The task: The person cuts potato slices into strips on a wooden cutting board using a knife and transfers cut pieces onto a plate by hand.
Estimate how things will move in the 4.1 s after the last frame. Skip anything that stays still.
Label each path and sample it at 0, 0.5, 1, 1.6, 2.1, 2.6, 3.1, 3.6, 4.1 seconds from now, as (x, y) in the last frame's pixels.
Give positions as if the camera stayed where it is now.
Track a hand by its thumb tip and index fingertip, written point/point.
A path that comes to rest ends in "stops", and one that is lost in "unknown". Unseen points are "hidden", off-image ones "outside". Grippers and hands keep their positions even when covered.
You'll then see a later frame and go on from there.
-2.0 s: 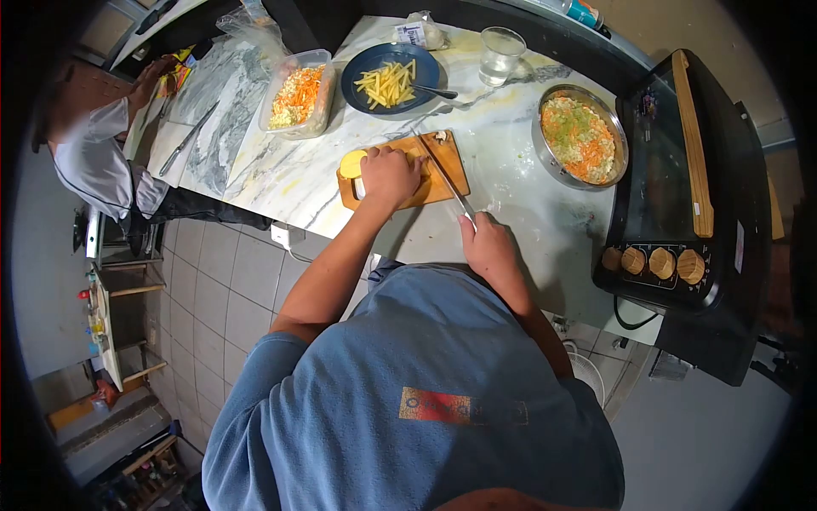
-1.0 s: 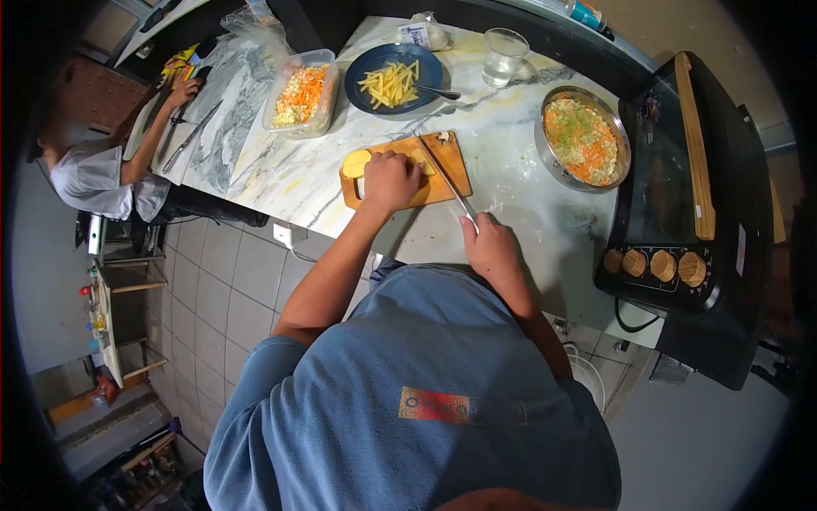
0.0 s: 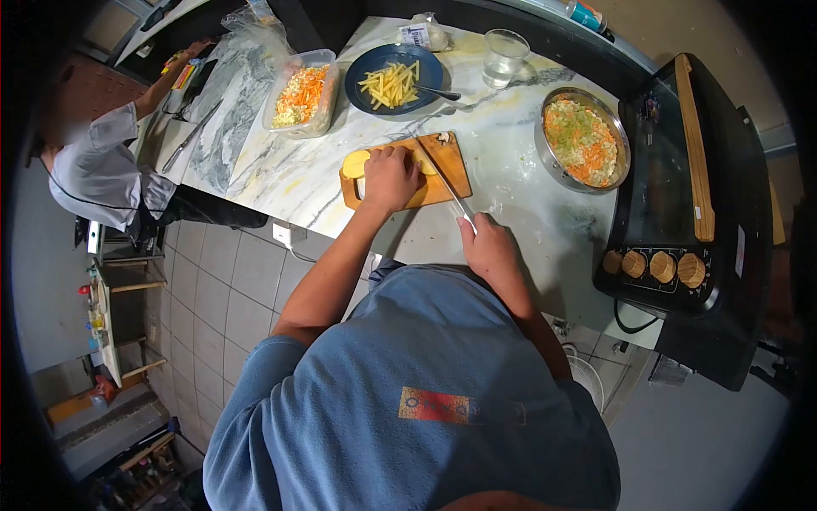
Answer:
left hand: (417, 164)/(406, 158) (419, 168)/(410, 163) (421, 175)/(411, 161) stops

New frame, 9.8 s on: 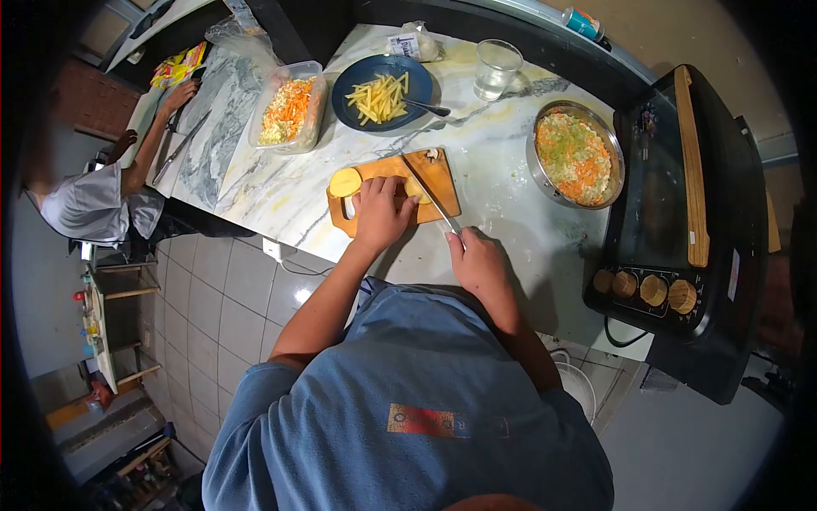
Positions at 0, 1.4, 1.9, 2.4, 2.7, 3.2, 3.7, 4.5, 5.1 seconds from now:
left hand: (415, 200)/(402, 183) (412, 199)/(403, 186) (410, 194)/(402, 185) (413, 168)/(400, 184) (411, 169)/(399, 184) (411, 169)/(399, 184) (406, 181)/(398, 186) (405, 188)/(405, 169) (409, 201)/(401, 186)

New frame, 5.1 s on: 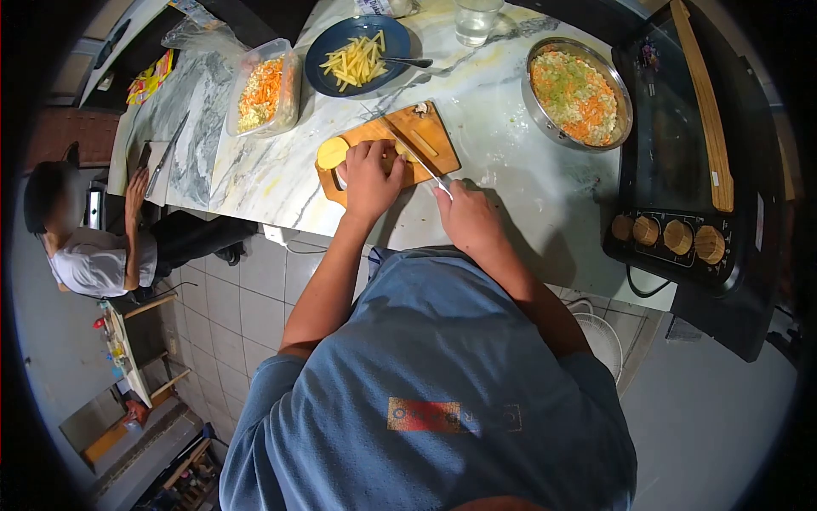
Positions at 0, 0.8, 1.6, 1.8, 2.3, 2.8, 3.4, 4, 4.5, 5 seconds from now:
left hand: (402, 161)/(391, 147) (398, 156)/(388, 144) (394, 131)/(385, 141) (396, 131)/(385, 142) (396, 131)/(387, 146) (398, 132)/(386, 146) (398, 153)/(391, 149) (390, 145)/(391, 137) (390, 145)/(384, 139) (399, 155)/(392, 153)

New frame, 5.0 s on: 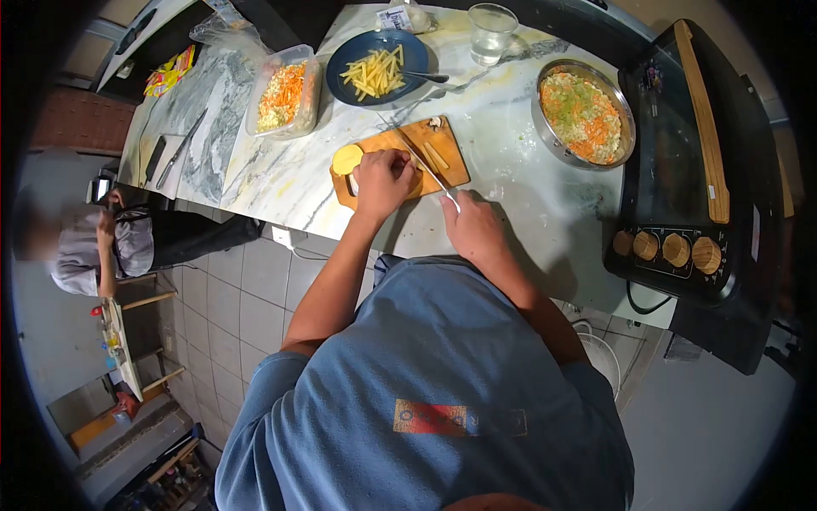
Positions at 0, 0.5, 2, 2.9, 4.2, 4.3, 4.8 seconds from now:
long knife with white handle: (425, 166) (427, 166) (424, 165) (431, 165) (475, 164) stops
left hand: (412, 166)/(405, 163) (405, 156)/(402, 159) (407, 142)/(402, 156) (416, 167)/(409, 160) (425, 177)/(434, 150) (427, 177)/(432, 150) (428, 173)/(425, 152)
right hand: (445, 198)/(459, 208) (445, 199)/(458, 207) (443, 198)/(456, 207) (451, 201)/(465, 209) (489, 198)/(499, 210) stops

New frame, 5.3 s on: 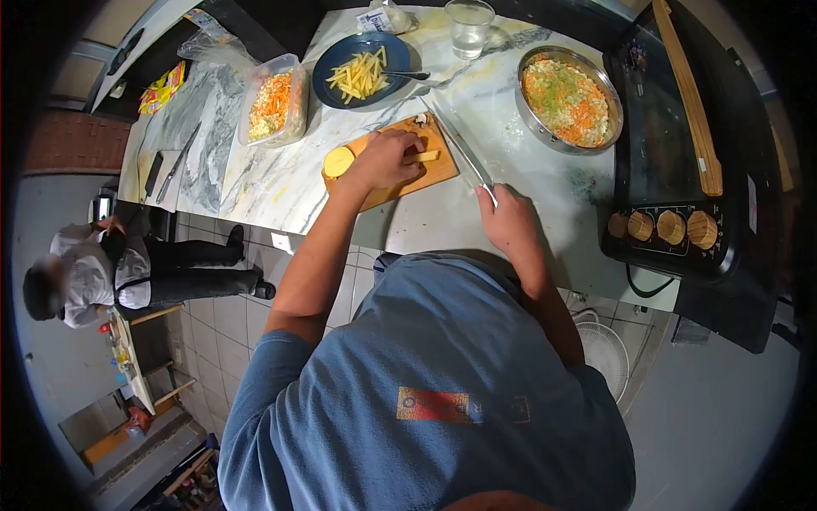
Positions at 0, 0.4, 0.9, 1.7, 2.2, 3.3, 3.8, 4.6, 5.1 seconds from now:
long knife with white handle: (465, 157) (468, 153) (469, 155) (469, 151) (464, 155) (462, 157) (461, 157) (430, 170) (427, 161)
bunch of potato strips: (425, 156) (425, 158) (418, 152) (346, 52) (338, 38) (329, 29) (356, 69) stops
half-moon potato slice: (387, 166) (387, 166) (387, 166) (387, 166) (387, 166) (387, 166) (387, 166) (393, 168) (409, 157)
left hand: (418, 168)/(417, 150) (420, 172)/(414, 153) (408, 164)/(410, 149) (346, 58)/(342, 53) (344, 44)/(341, 50) (330, 34)/(324, 36) (332, 52)/(324, 52) (386, 183)/(377, 169) (406, 176)/(401, 162)
right hand: (480, 189)/(491, 201) (483, 187)/(494, 199) (483, 189)/(495, 201) (483, 186)/(493, 200) (479, 187)/(492, 202) (478, 191)/(488, 202) (475, 192)/(487, 203) (451, 200)/(466, 209) (453, 195)/(464, 208)

